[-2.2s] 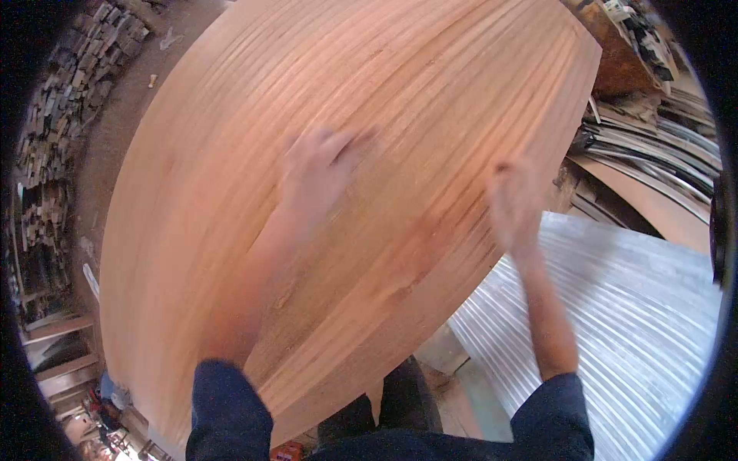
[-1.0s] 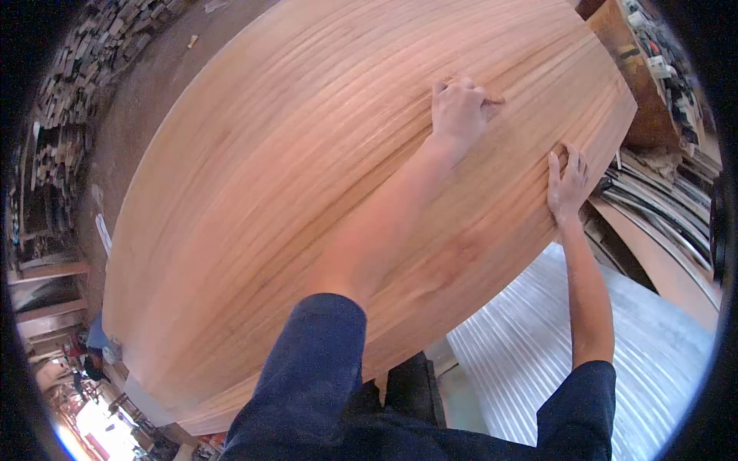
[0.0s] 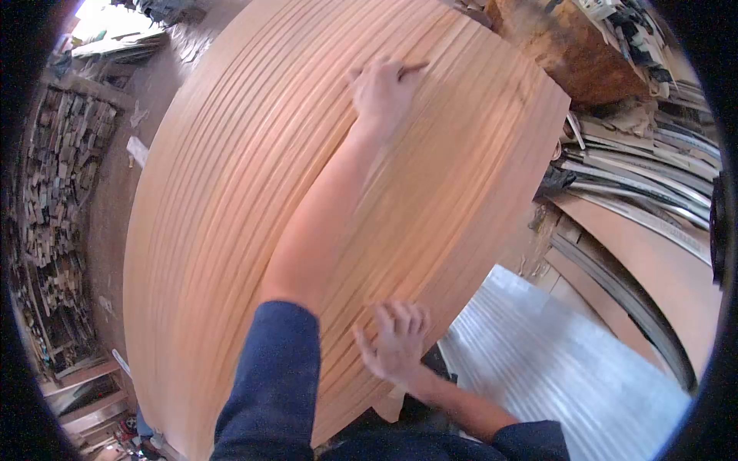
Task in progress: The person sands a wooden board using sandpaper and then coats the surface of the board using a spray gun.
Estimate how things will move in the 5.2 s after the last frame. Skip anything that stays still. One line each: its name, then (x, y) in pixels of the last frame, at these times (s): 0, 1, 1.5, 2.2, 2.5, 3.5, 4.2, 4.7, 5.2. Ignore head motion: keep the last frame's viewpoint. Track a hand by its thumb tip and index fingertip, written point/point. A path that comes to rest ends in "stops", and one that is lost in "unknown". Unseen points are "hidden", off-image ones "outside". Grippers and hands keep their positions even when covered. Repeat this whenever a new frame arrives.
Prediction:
folded piece of sandpaper: (413, 69) (419, 73) (446, 37) (460, 26) (465, 19) (454, 27) outside outside (458, 31)
left hand: (420, 70)/(414, 69) (422, 76)/(423, 69) (451, 37)/(450, 35) (463, 30)/(462, 25) (470, 23)/(462, 26) (463, 30)/(457, 28) outside (529, 28)/(503, 12) (475, 173)/(451, 174)
right hand: (360, 330)/(372, 303) (519, 78)/(532, 60) (518, 77)/(531, 59) (520, 78)/(535, 57) (519, 80)/(535, 58) (519, 79)/(530, 55) (544, 55)/(538, 43) outside (460, 27)/(447, 29)

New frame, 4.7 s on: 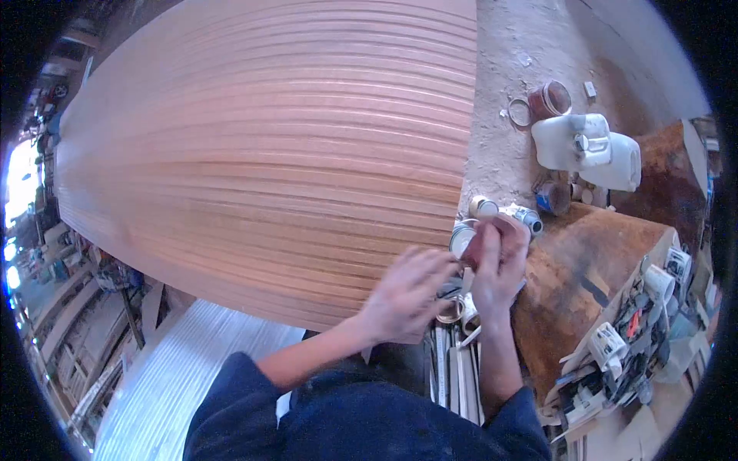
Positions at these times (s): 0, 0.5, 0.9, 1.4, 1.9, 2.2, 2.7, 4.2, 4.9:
folded piece of sandpaper: (484, 243) (396, 214) (249, 197) (199, 192) (415, 197) (415, 191) (377, 207) (163, 190) (198, 194)
left hand: (444, 300)/(454, 264) (267, 275)/(251, 257) (264, 279)/(251, 261) (259, 280)/(247, 262) (261, 279)/(250, 261) (259, 273)/(249, 256) (256, 278)/(249, 262) (286, 291)/(282, 283) (213, 269)/(201, 256)
right hand: (496, 228)/(504, 210) (407, 214)/(392, 200) (260, 195)/(254, 195) (219, 188)/(218, 183) (413, 203)/(404, 191) (405, 194)/(400, 185) (361, 208)/(351, 199) (177, 185)/(178, 179) (208, 186)/(209, 182)

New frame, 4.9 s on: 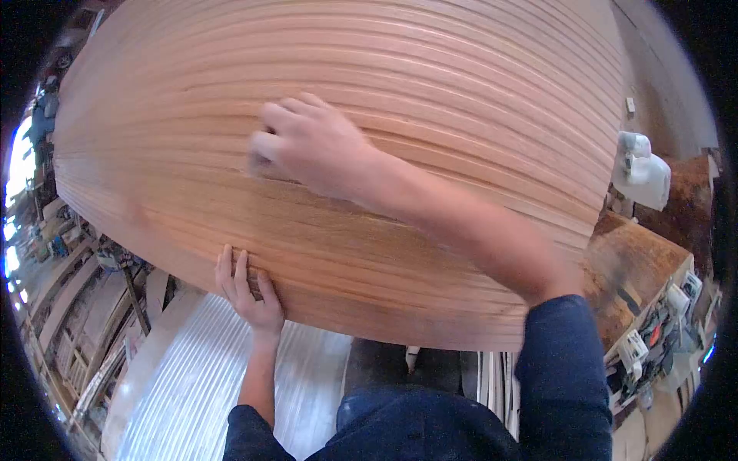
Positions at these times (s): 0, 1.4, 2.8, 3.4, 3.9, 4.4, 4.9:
folded piece of sandpaper: (258, 164) (308, 169) (379, 191) (393, 192) (153, 152) (85, 151) (133, 156)
left hand: (263, 273)/(244, 253) (259, 276)/(247, 256) (165, 192)/(159, 174) (161, 194)/(153, 178) (158, 203)/(147, 190) (122, 219)/(115, 212) (99, 202)/(95, 194)
right hand: (277, 152)/(278, 146) (328, 166)/(295, 145) (370, 183)/(356, 164) (381, 192)/(362, 168) (164, 149)/(146, 137) (90, 151)/(93, 151) (139, 159)/(130, 142)

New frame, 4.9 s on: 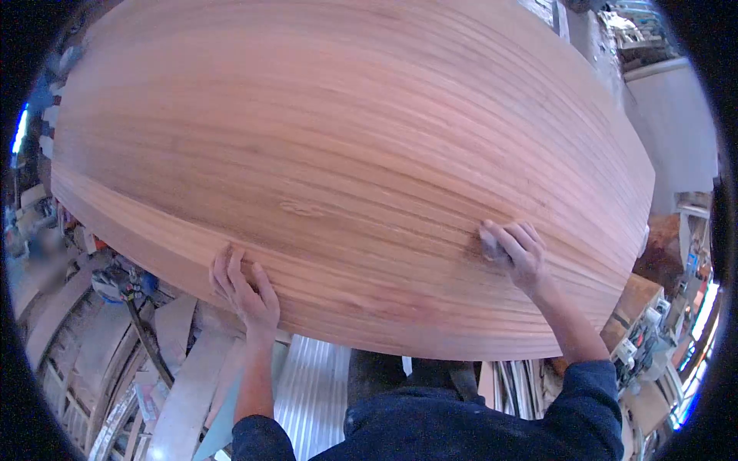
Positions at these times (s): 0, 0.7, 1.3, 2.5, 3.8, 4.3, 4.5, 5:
folded piece of sandpaper: (490, 245) (507, 250) (529, 253) (219, 150) (174, 147) (82, 127) (66, 126) (71, 126)
left hand: (255, 266)/(240, 249) (247, 265)/(231, 246) (253, 267)/(238, 248) (126, 207)/(118, 196) (127, 209)/(120, 200) (120, 219)/(117, 205) (97, 203)/(93, 194) (59, 158)/(55, 159)
right hand: (481, 247)/(483, 225) (513, 259)/(508, 232) (522, 254)/(524, 238) (226, 164)/(202, 141) (189, 155)/(169, 134) (87, 124)/(81, 124) (69, 123)/(68, 123) (71, 126)/(70, 124)

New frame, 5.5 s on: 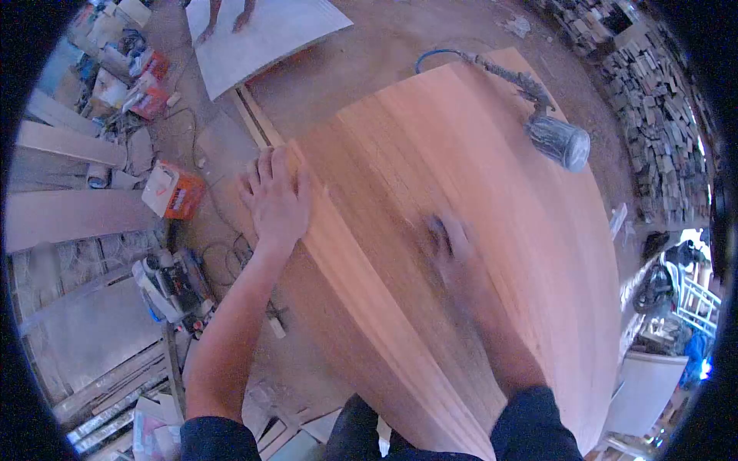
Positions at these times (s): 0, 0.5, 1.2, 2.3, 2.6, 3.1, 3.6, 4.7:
folded piece of sandpaper: (438, 232) (441, 187) (547, 437) outside (543, 401) (535, 393) (536, 388) (540, 410)
left hand: (299, 170)/(276, 147) (308, 171)/(297, 148) (512, 385)/(513, 368) outside/(529, 460) (545, 401)/(545, 396) (531, 389)/(542, 389) (529, 387)/(543, 389) (536, 408)/(546, 408)
right hand: (431, 228)/(433, 213) (442, 207)/(443, 195) (543, 441)/(552, 433) outside outside (531, 457)/(538, 457) stops

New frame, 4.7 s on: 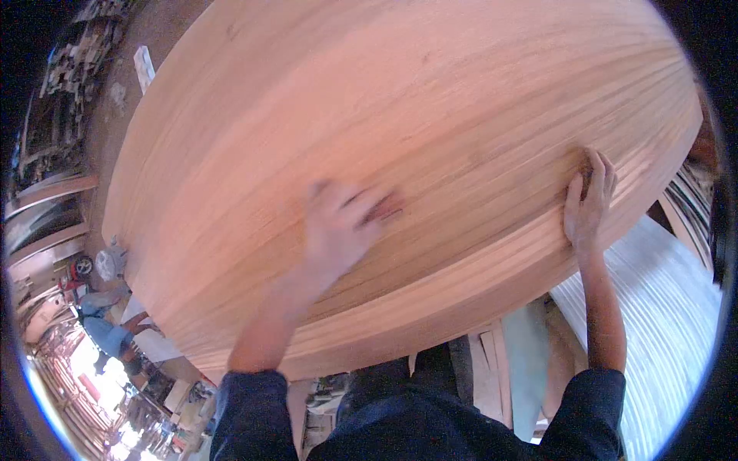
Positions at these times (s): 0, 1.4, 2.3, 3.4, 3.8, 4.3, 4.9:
folded piece of sandpaper: (384, 209) (632, 136) (645, 127) hidden (669, 106) hidden hidden
left hand: (379, 215)/(385, 193) (632, 134)/(633, 130) (645, 128)/(648, 121) (686, 95)/(685, 91) (667, 107)/(669, 101) unknown
right hand: (584, 173)/(591, 148) (592, 248)/(612, 225) (690, 156)/(696, 150) (684, 152)/(690, 143) (684, 157)/(687, 146) unknown

